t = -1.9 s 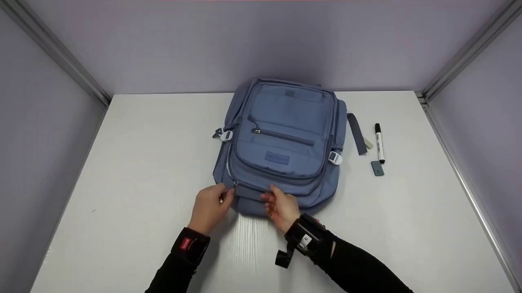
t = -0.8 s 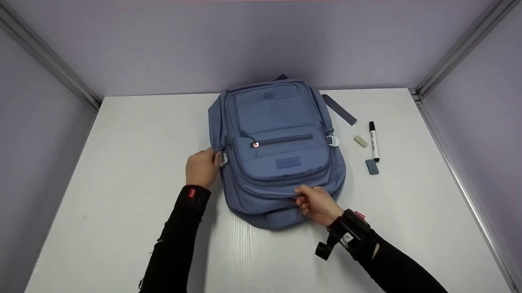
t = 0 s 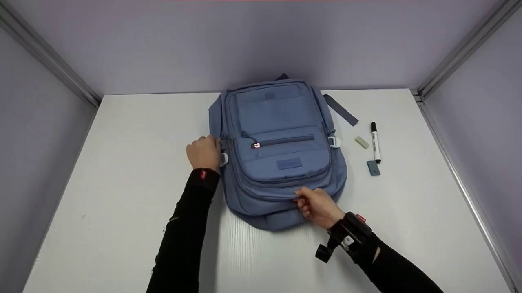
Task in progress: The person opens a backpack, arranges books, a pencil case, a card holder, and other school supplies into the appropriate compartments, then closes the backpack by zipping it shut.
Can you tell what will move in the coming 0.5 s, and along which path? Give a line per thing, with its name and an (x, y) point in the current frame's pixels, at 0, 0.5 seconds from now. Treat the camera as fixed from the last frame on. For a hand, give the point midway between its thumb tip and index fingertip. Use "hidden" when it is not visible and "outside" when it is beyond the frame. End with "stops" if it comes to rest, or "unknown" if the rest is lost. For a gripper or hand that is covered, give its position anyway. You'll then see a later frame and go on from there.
left hand: (214, 142) (231, 131)

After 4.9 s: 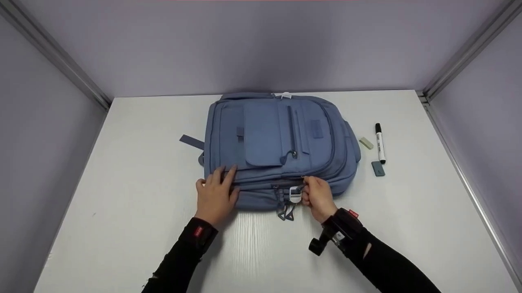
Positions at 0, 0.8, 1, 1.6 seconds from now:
left hand: (236, 177) (235, 177) (242, 171) (313, 167)
right hand: (304, 181) (338, 153) stops

